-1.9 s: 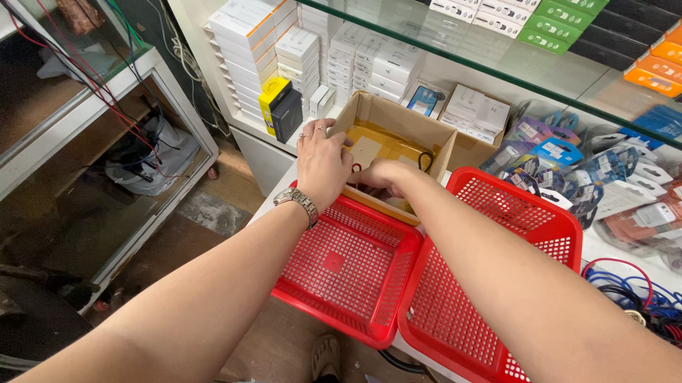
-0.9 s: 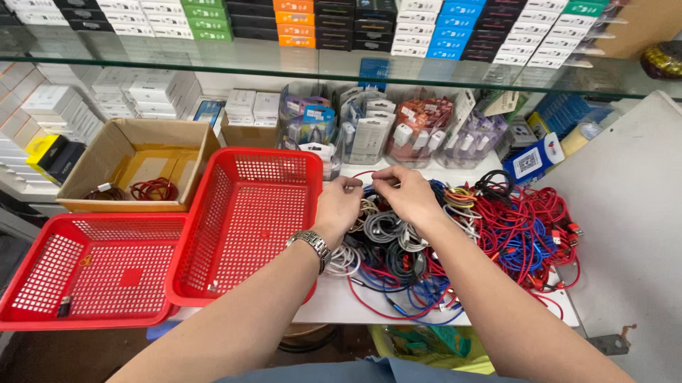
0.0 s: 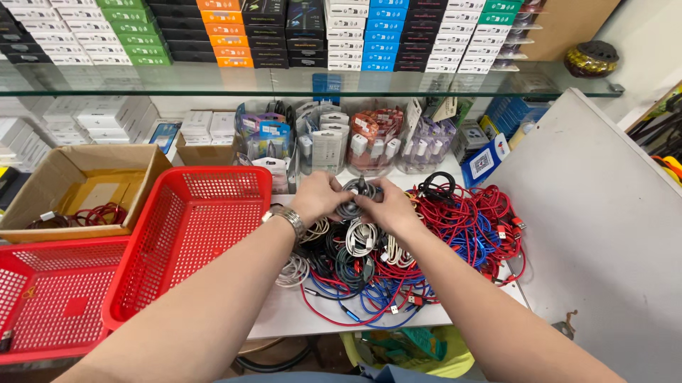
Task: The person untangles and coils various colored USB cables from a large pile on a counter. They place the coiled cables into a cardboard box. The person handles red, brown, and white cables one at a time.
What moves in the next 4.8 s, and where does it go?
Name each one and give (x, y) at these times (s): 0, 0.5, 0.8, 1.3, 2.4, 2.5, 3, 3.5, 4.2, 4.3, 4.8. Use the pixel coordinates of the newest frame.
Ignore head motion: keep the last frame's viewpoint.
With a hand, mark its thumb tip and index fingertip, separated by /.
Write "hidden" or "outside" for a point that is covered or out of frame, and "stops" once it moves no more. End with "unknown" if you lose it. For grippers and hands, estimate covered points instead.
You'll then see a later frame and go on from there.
red USB cable: hidden hidden hidden hidden (512, 151) (522, 133) (459, 172) (519, 136) (511, 119) (520, 142) (438, 144)
coiled black cable: (437, 186) (437, 186) (437, 186) (392, 156) (379, 219) (379, 219) (379, 219) (379, 219) hidden hidden hidden
coiled gray cable: (357, 198) hidden hidden hidden (342, 234) stops
left hand: (349, 196)/(341, 202) (346, 205)/(332, 191) (401, 182)/(399, 180) (398, 167)/(388, 143) (502, 207)/(488, 193) (487, 183)/(481, 172) (462, 163)/(449, 168) (427, 226)/(426, 196) (502, 143)/(495, 88) (492, 142)/(485, 130) (423, 111)/(425, 111)
right hand: (359, 203)/(364, 197) (416, 200)/(421, 194) (463, 191)/(471, 178) (411, 148)/(407, 138) (540, 110)/(533, 117) (570, 87)/(558, 92) (454, 208)/(441, 216) (548, 115)/(530, 129) (534, 110)/(517, 130) (527, 115)/(519, 136) (465, 127)/(461, 135)

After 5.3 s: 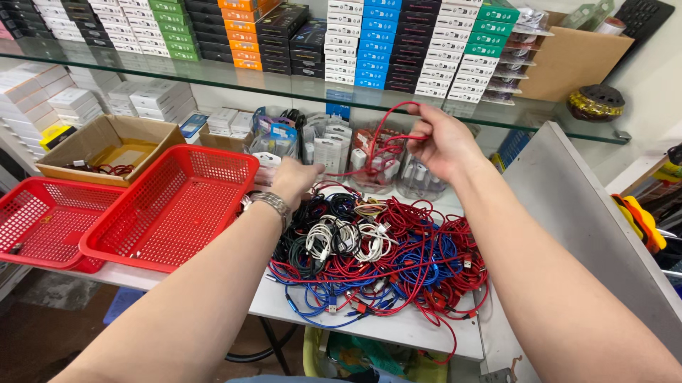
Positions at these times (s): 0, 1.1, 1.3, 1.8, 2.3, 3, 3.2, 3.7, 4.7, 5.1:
red USB cable: (384, 144) (370, 138) (379, 148) (372, 152) (388, 160) (433, 191) (415, 177) (402, 175) (429, 178) (434, 143)
left hand: (318, 163)/(300, 155) (361, 160)/(362, 153) (370, 164)/(368, 163) (364, 158)/(366, 163) (382, 179)/(377, 176) (368, 180)/(369, 176) (394, 211)/(396, 204) (318, 141)/(317, 144) (408, 193)/(406, 190) (379, 163)/(381, 166)
right hand: (423, 105)/(410, 111) (426, 126)/(420, 129) (424, 129)/(423, 130) (380, 185)/(373, 183) (395, 166)/(404, 167) (476, 185)/(471, 192) (435, 165)/(433, 169) (458, 205)/(465, 222) (425, 157)/(420, 165) (476, 143)/(463, 162)

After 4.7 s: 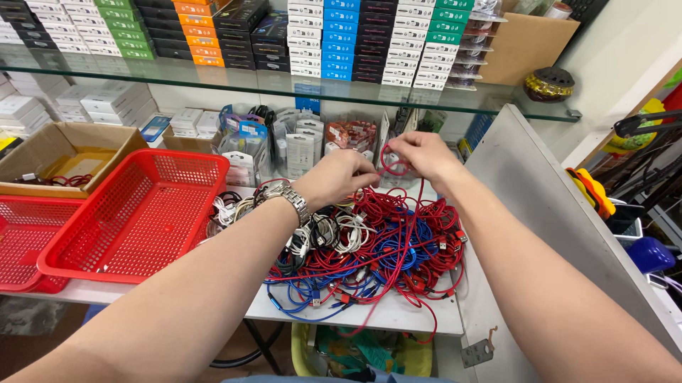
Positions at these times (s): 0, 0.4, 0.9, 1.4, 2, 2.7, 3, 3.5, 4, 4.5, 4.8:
red USB cable: (396, 163) (397, 127) (398, 169) (382, 164) (394, 100) (327, 148) (339, 137) (372, 173) (357, 163) (359, 163) (358, 185)
left hand: (377, 178)/(375, 175) (347, 150)/(349, 153) (366, 195)/(359, 188) (356, 153)/(355, 150) (373, 110)/(368, 111) (299, 108)/(317, 105) (306, 110)/(322, 109) (361, 175)/(368, 194) (362, 155)/(359, 162) (357, 142)/(367, 144) (357, 171)/(350, 184)
right hand: (392, 143)/(388, 150) (436, 124)/(424, 143) (420, 156)/(416, 154) (408, 165)/(392, 183) (408, 105)/(395, 115) (366, 209)/(365, 222) (386, 191)/(384, 199) (405, 159)/(396, 165) (371, 187)/(360, 199) (361, 193)/(352, 201) (372, 180)/(360, 193)

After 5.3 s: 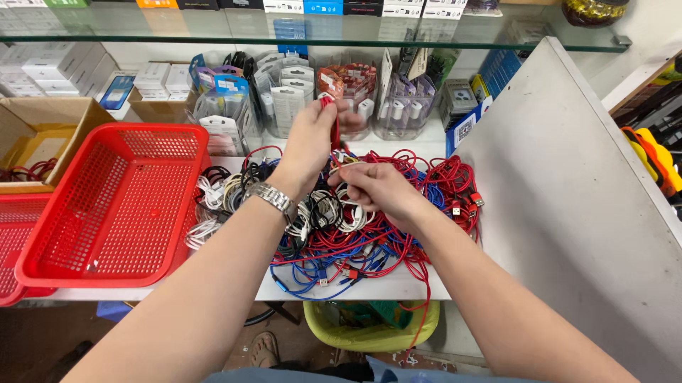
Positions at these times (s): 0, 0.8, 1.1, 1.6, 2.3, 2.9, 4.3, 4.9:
red USB cable: (334, 126) (325, 131) (313, 157) (286, 148) (276, 159) (235, 146) (177, 154) (135, 174)
left hand: (333, 102)/(349, 110) (321, 116)/(334, 121) (305, 130)/(308, 159) (275, 139)/(275, 150) (255, 161)/(259, 163) (202, 149)/(211, 157) (141, 153)/(146, 165) (86, 185)/(93, 180)
right hand: (345, 171)/(333, 183) (323, 169)/(313, 182) (349, 136)/(338, 147) (275, 170)/(277, 179) (269, 169)/(268, 165) (193, 129)/(200, 113) (152, 156)/(162, 157) (120, 169)/(128, 170)

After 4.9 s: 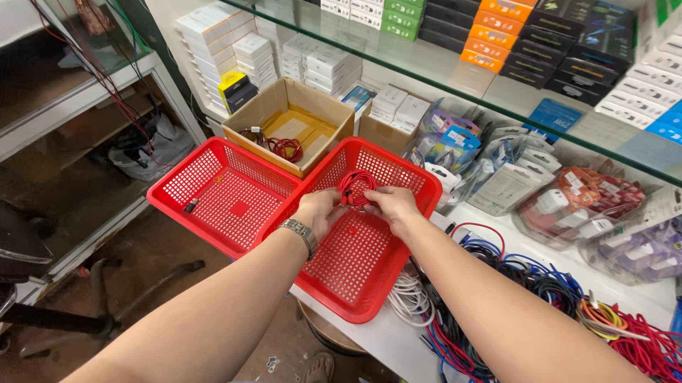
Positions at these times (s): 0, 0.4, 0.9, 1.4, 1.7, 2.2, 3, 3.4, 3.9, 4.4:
off-white USB cable: (589, 372) (589, 372) (589, 372) (589, 372) (589, 372) (589, 372) (641, 328) outside outside (655, 291)
left hand: (338, 193)/(342, 190) (343, 193)/(347, 190) (354, 188)/(358, 184) (525, 231)/(536, 228) (644, 296)/(655, 299) outside outside/(674, 353) (572, 255)/(581, 262) (643, 280)/(656, 289) outside/(656, 243)
right hand: (368, 191)/(368, 191) (362, 187)/(366, 188) (376, 191)/(381, 188) (542, 244)/(526, 238) outside/(659, 315) outside outside outside outside (678, 349)/outside

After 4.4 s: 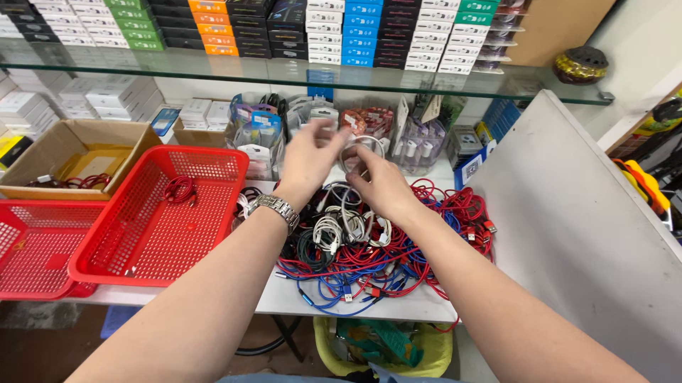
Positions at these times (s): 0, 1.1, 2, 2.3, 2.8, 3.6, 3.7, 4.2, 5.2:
off-white USB cable: (362, 157) (342, 143) (331, 131) (315, 153) (361, 143) (331, 152) (325, 163) (348, 136) (336, 160)
left hand: (342, 132)/(326, 125) (264, 141)/(280, 150) (265, 125)/(268, 122) (213, 129)/(222, 127) (318, 128)/(330, 140) (298, 137)/(310, 153) (296, 131)/(314, 144) (277, 140)/(291, 153) (304, 62)/(323, 53)
right hand: (348, 177)/(348, 159) (412, 116)/(406, 126) (420, 127)/(411, 134) (451, 177)/(441, 195) (389, 154)/(375, 162) (365, 146)/(358, 139) (338, 173)/(319, 159) (406, 125)/(403, 137) (331, 190)/(319, 195)

